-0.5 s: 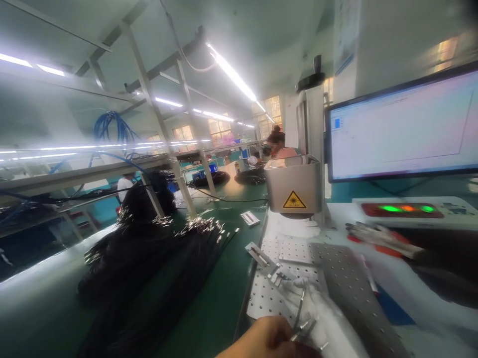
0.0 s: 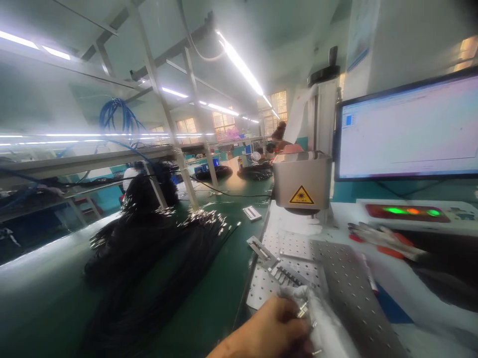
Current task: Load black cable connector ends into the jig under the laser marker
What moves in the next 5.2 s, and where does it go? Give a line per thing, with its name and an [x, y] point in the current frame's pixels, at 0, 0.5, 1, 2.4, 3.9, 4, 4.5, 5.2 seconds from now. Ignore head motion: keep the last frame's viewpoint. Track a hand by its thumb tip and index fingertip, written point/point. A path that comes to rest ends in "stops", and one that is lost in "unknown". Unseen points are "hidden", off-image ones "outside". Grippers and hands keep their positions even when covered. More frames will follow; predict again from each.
bunch of black cables with metal connectors: [302, 318] [306, 326] [299, 346] [266, 277] [285, 290] [285, 292] [284, 295] [280, 283]
left hand: [317, 334]/[303, 337] [326, 327]/[314, 339] outside [267, 287]/[263, 294] [285, 302]/[285, 306] [285, 302]/[285, 307] [286, 303]/[281, 306] [280, 293]/[278, 289]
right hand: [308, 289]/[303, 284] [305, 297]/[295, 300] [303, 303]/[294, 312] [301, 275]/[295, 268] [317, 304]/[305, 292] [323, 308]/[304, 292] [314, 303]/[302, 295] [308, 297]/[298, 289]

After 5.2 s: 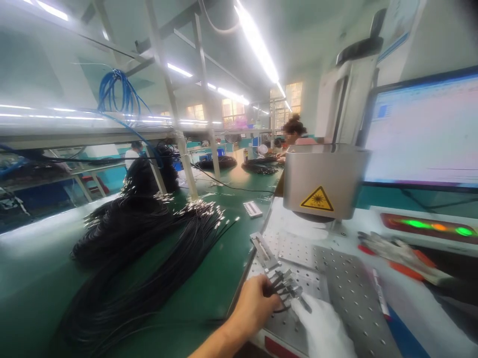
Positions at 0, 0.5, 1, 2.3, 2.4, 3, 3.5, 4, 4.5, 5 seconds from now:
bunch of black cables with metal connectors: [275, 289] [275, 292] [276, 293] [274, 286] [275, 288] [277, 288] [268, 298] [272, 300] [275, 300] [275, 302]
left hand: [275, 302]/[272, 298] [273, 301]/[268, 302] [270, 303]/[270, 303] [272, 296]/[273, 294] [272, 299]/[274, 296] [275, 298]/[274, 295] [274, 286]/[270, 287] [270, 286]/[268, 285] [274, 291]/[271, 291] [276, 292]/[271, 289]
right hand: [305, 309]/[294, 298] [301, 303]/[293, 297] [305, 318]/[289, 301] [297, 299]/[290, 295] [296, 295]/[291, 293] [312, 318]/[284, 291] [297, 297]/[289, 285] [300, 306]/[283, 289] [292, 287]/[294, 286] [302, 313]/[281, 294]

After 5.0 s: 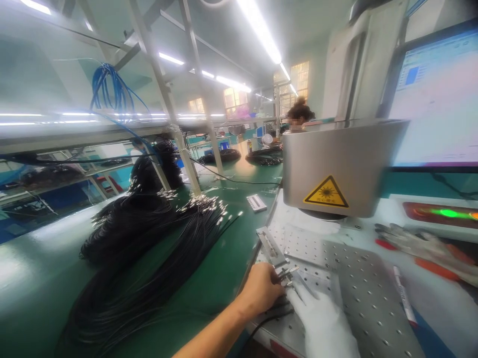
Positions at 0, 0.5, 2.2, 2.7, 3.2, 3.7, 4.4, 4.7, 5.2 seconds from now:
bunch of black cables with metal connectors: [279, 302] [276, 304] [276, 297] [278, 298] [277, 301] [276, 298] [279, 293] stops
left hand: [280, 293]/[275, 290] [284, 296]/[277, 289] [277, 283]/[273, 284] [274, 284]/[273, 290] [277, 288]/[275, 285] [272, 279]/[273, 281] [261, 286]/[270, 283] [267, 280]/[271, 283] [270, 283]/[273, 284]
right hand: [309, 313]/[287, 292] [317, 314]/[290, 292] [310, 274]/[298, 274] [312, 283]/[292, 274] [291, 272]/[296, 283] [313, 279]/[296, 266] [311, 275]/[297, 266] [312, 276]/[298, 265] [311, 283]/[288, 268]

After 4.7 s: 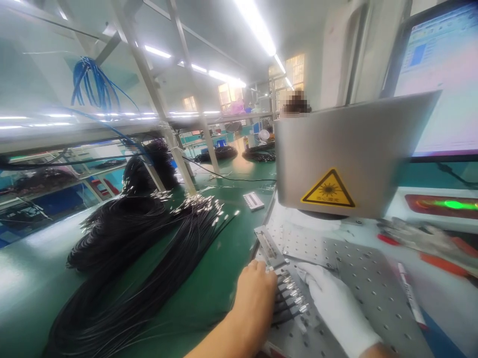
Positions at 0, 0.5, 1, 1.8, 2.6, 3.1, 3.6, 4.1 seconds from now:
bunch of black cables with metal connectors: [282, 298] [281, 297] [284, 300] [291, 299] [293, 299] [291, 298] [293, 297] [295, 296]
left hand: [265, 284]/[270, 287] [269, 288]/[272, 288] [272, 295]/[275, 283] [288, 311]/[305, 312] [284, 302]/[305, 307] [289, 305]/[304, 311] [292, 308]/[306, 308] [296, 307]/[307, 308]
right hand: [313, 279]/[298, 266] [312, 286]/[287, 270] [295, 276]/[290, 280] [309, 273]/[292, 260] [302, 281]/[290, 274] [305, 276]/[291, 268] [306, 272]/[292, 262] [308, 280]/[292, 272]

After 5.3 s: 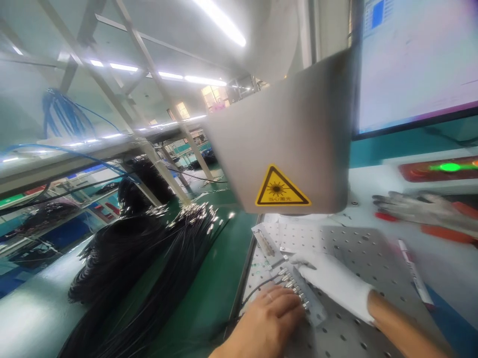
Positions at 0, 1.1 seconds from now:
left hand: [305, 340]/[311, 314] [276, 304]/[279, 314]
right hand: [301, 267]/[288, 265] [305, 294]/[309, 308]

